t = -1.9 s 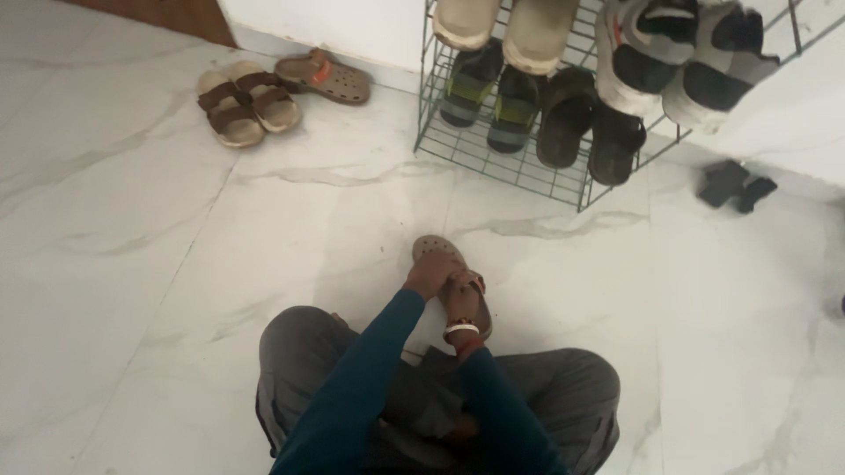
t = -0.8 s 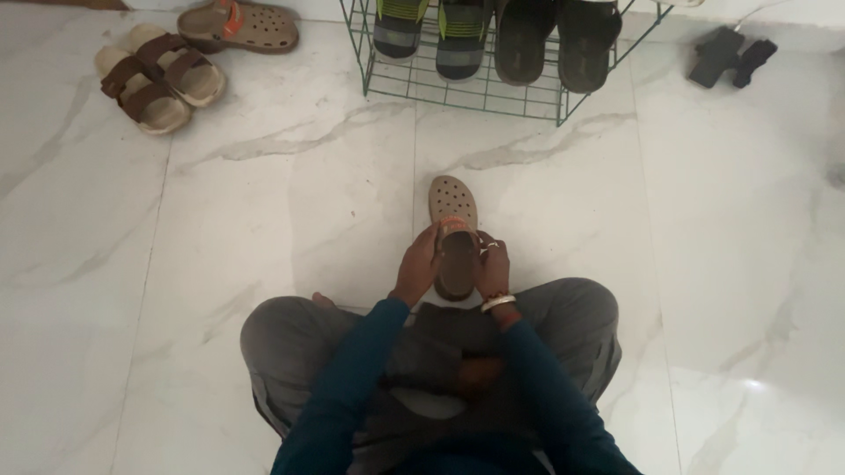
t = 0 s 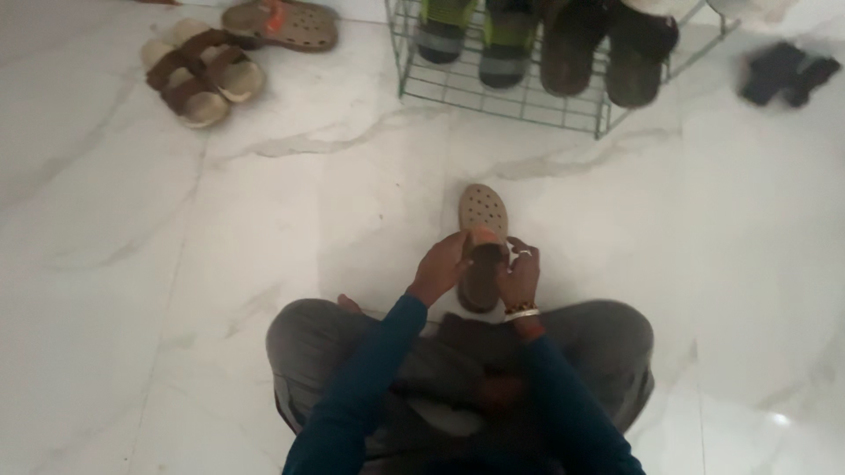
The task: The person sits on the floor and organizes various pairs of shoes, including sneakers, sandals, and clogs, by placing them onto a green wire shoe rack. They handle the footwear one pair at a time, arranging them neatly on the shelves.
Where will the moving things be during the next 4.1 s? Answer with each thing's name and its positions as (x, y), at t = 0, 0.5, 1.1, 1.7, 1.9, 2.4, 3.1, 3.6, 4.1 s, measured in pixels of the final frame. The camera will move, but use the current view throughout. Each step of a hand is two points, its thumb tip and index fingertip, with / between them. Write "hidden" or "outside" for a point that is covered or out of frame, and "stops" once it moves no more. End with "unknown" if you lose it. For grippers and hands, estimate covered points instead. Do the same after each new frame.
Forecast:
tan clog with orange strap: (482, 247) (451, 233) stops
tan clog with orange strap: (281, 24) (281, 24) (281, 24) (260, 0) (267, 3) (271, 13) (301, 94) (359, 165) (397, 177)
left hand: (468, 257)/(465, 226) (345, 127)/(331, 92) (285, 97)/(260, 60) (268, 72)/(238, 39) (270, 74)/(241, 41) (277, 69)/(248, 38) (281, 78)/(258, 49) (352, 166)/(353, 150) (376, 188)/(371, 170)
right hand: (504, 247)/(508, 239) (396, 136)/(386, 105) (303, 59)/(290, 31) (261, 26)/outside (264, 24)/outside (268, 27)/outside (310, 121)/(321, 99) (361, 137)/(364, 108) (432, 189)/(419, 159)

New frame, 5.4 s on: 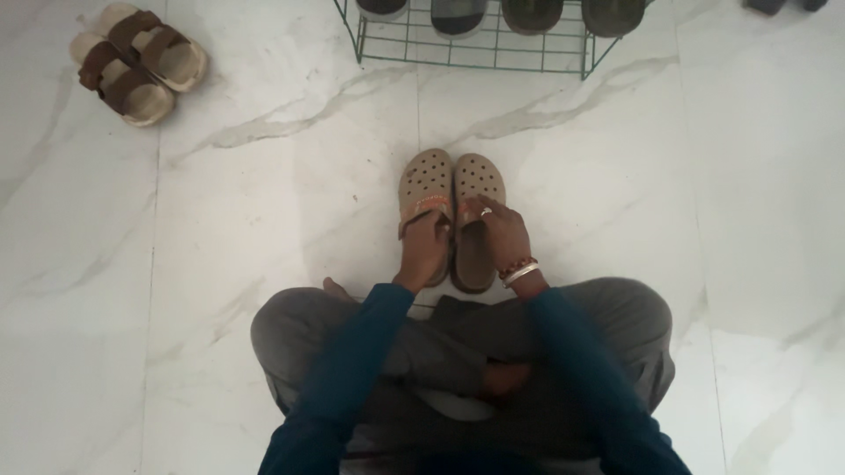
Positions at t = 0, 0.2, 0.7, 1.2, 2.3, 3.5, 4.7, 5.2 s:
tan clog with orange strap: (477, 222) (481, 223) (482, 224) (475, 222) (535, 125) (551, 56) (562, 35) (562, 35)
tan clog with orange strap: (425, 214) (432, 217) (433, 220) (425, 219) (477, 123) (503, 48) (512, 39) (512, 39)
left hand: (445, 225)/(444, 221) (439, 223)/(434, 222) (414, 218)/(415, 199) (403, 225)/(401, 221) (455, 130)/(450, 129) (500, 7)/outside (480, 89)/(483, 69) (413, 183)/(417, 171)
right hand: (487, 220)/(473, 204) (490, 218)/(476, 200) (491, 218)/(480, 200) (492, 224)/(500, 202) (558, 124)/(560, 99) (559, 34)/(557, 27) (550, 122)/(574, 83) (506, 191)/(515, 160)

